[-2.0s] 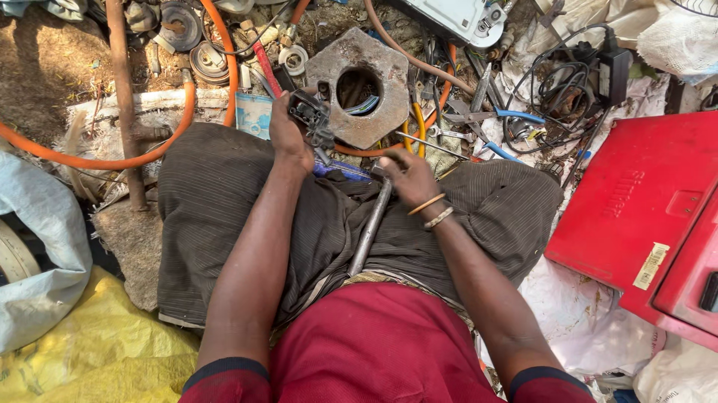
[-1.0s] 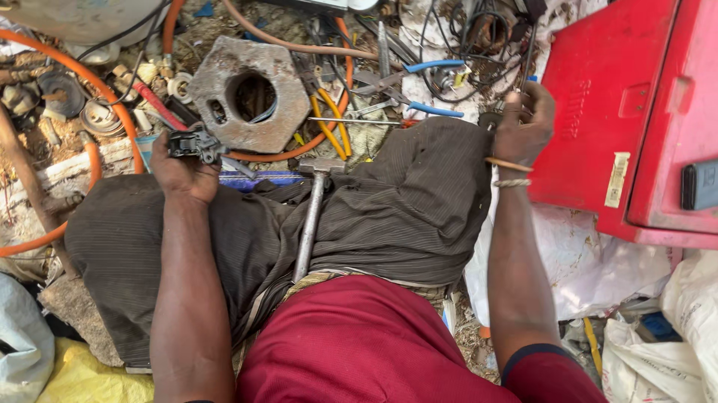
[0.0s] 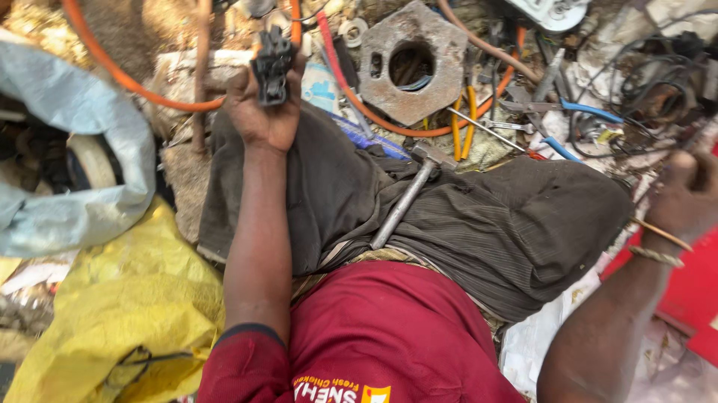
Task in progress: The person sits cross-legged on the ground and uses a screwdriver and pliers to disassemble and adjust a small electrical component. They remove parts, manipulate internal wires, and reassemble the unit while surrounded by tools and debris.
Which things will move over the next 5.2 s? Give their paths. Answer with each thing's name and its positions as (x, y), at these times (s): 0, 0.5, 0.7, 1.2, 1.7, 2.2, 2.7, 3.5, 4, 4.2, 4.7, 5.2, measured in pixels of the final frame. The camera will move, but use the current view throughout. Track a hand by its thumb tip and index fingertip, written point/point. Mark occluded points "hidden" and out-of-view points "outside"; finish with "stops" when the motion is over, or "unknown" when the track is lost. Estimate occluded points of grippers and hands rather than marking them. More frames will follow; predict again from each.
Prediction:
black plastic electrical component: (273, 67) (294, 78) (298, 78) (290, 72) (269, 66) (263, 65) (281, 63) (280, 67) (268, 59) (266, 59) (224, 92) (264, 73)
red-handled screwdriver: (501, 138) (471, 126) (470, 144) (475, 126) (510, 119) stops
small circuit board with colored wires: hidden hidden hidden hidden hidden hidden hidden outside (539, 48) stops
left hand: (237, 65)/(267, 43) (253, 52)/(304, 54) (262, 48)/(307, 53) (261, 47)/(294, 46) (244, 44)/(274, 48) (238, 40)/(266, 41) (260, 42)/(281, 40) (257, 49)/(279, 48) (221, 49)/(266, 40) (218, 53)/(268, 43) (184, 90)/(233, 70) (221, 57)/(268, 59)
right hand: (679, 163)/(682, 154) (473, 158)/(478, 128) (475, 156)/(477, 146) (474, 133)/(475, 130) (593, 196)/(593, 180) (498, 221)/(496, 215) (546, 206)/(546, 201) outside (599, 88)/(597, 83) (414, 178)/(417, 160) (351, 143)/(357, 102) (436, 132)/(439, 128)

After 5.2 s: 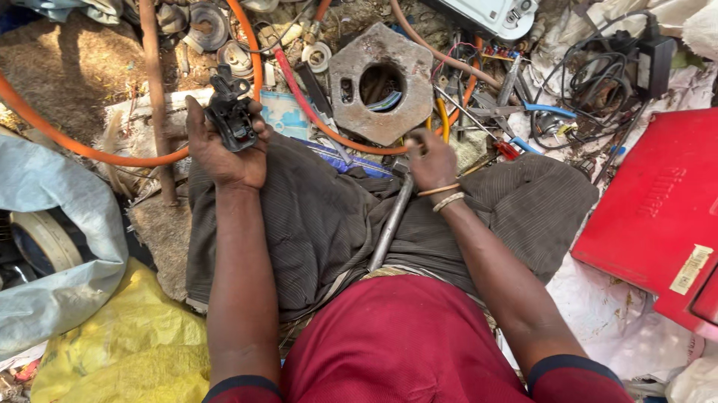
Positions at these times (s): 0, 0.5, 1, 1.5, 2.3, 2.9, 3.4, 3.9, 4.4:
black plastic electrical component: (231, 112) (234, 111) (288, 117) (309, 124) (325, 115) (328, 114) (314, 112) stops
small silver wrench: (476, 128) (456, 135) (439, 142) (378, 161) (346, 137) (340, 146) (320, 149) (328, 144) (319, 151)
left hand: (182, 103)/(233, 97) (188, 99)/(231, 93) (258, 102)/(285, 95) (282, 104)/(310, 105) (297, 95)/(316, 86) (316, 96)/(338, 100) (299, 96)/(309, 93) (291, 89)/(313, 100) (297, 96)/(315, 104)
right hand: (407, 141)/(409, 136) (466, 107)/(463, 100) (432, 130)/(436, 114) (380, 176)/(381, 154) (352, 147)/(353, 134) (344, 156)/(345, 145) (324, 157)/(328, 147) (332, 153)/(346, 157) (322, 160)/(324, 180)

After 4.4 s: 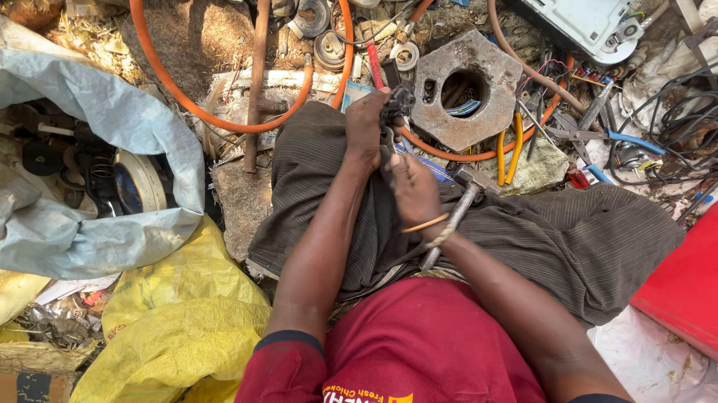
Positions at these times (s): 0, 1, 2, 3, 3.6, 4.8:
black plastic electrical component: (396, 106) (403, 106) (391, 110) (397, 104) (411, 107) (418, 117)
yellow-handled pliers: (509, 140) (509, 140) (509, 140) (453, 185) (438, 160) (466, 149)
small silver wrench: (392, 147) (417, 134) (570, 142) hidden hidden hidden
left hand: (382, 90)/(397, 100) (384, 82)/(413, 97) (371, 82)/(400, 93) (380, 80)/(405, 91) (392, 86)/(421, 95) (407, 92)/(401, 131)
right hand: (394, 155)/(391, 175) (415, 146)/(426, 137) (527, 146)/(547, 146) (457, 197)/(441, 182) (434, 181)/(442, 147) (485, 167)/(485, 137)

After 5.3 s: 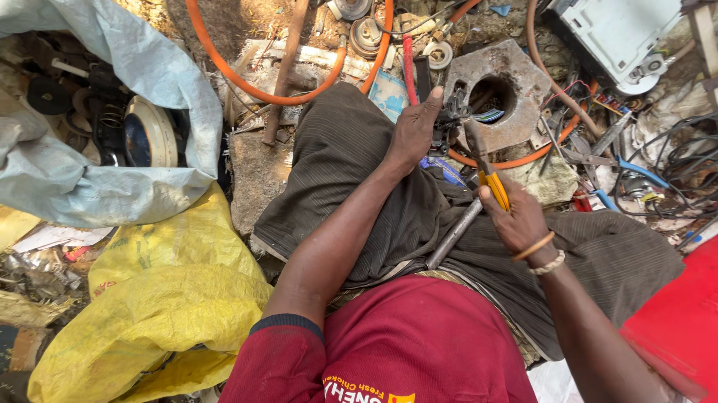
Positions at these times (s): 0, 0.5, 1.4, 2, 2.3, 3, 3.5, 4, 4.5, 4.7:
black plastic electrical component: (450, 115) (440, 120) (437, 110) (451, 130) (449, 119) (450, 119) (456, 130) (456, 114) (457, 125) (454, 119)
yellow-handled pliers: (485, 168) (451, 200) (438, 171) (467, 178) (462, 184) (462, 202) (465, 197) (470, 188) stops
left hand: (438, 90)/(429, 130) (429, 91)/(450, 114) (421, 93)/(427, 122) (445, 105)/(447, 129) (435, 98)/(439, 122) (444, 94)/(457, 121) (453, 103)/(450, 134) (469, 115)/(458, 133) (471, 139)/(466, 141) (475, 124)/(457, 137)
right hand: (475, 193)/(486, 165) (466, 204)/(429, 187) (433, 184)/(437, 176) (475, 192)/(489, 166) (453, 194)/(472, 178) (468, 206)/(442, 195) (468, 205)/(451, 204) (462, 201)/(461, 206) (466, 206)/(473, 211) (455, 200)/(466, 185)

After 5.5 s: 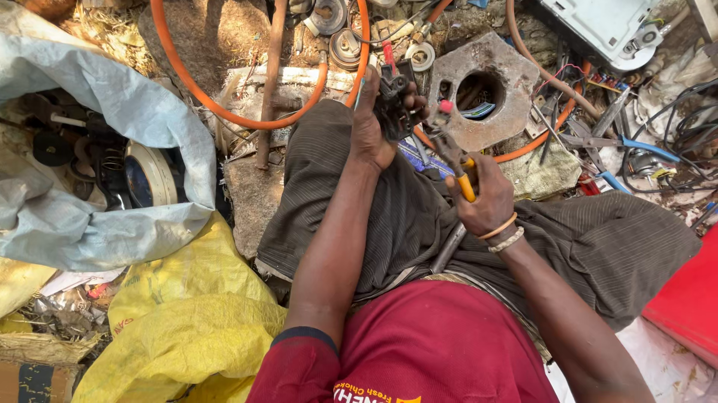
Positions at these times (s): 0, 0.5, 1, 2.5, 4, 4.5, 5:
black plastic electrical component: (395, 104) (409, 111) (443, 130) (430, 110) hidden hidden hidden
yellow-handled pliers: (459, 170) (452, 189) (454, 203) (447, 197) (466, 189) stops
left hand: (367, 75)/(408, 85) (389, 81)/(425, 98) (432, 110)/(459, 110) (405, 92)/(449, 84) (394, 62)/(422, 63) (369, 75)/(389, 73) (372, 82)/(382, 80)
right hand: (447, 177)/(469, 157) (451, 191)/(435, 188) (484, 135)/(458, 130) (458, 137)/(449, 110) (491, 157)/(488, 150) (446, 227)/(446, 210) (462, 230)/(463, 208)

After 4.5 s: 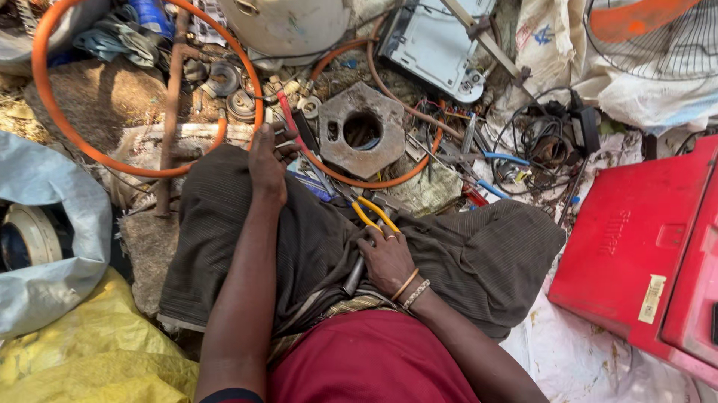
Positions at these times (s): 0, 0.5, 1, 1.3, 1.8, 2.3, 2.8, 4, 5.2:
blue-handled snips: (480, 167) (480, 167) (480, 167) (480, 167) (480, 167) (478, 161) (411, 202) (446, 194) (445, 183)
small circuit board with colored wires: (455, 113) (455, 113) (455, 113) (415, 132) (310, 175) (327, 166) (355, 159) (370, 188) (368, 177)
left hand: (263, 127)/(283, 126) (264, 131)/(277, 131) (272, 143)/(283, 140) (330, 151)/(360, 174) (330, 187)/(329, 196) (329, 168)/(323, 166) (349, 160)/(338, 158) (209, 369)/(203, 367) (347, 185)/(346, 182)
right hand: (365, 255)/(362, 240) (374, 251)/(372, 233) (411, 143)/(418, 141) (412, 164)/(411, 165) (408, 191)/(395, 175) (459, 162)/(464, 157) (405, 206)/(383, 178) (442, 178)/(425, 173) (453, 166)/(462, 146)

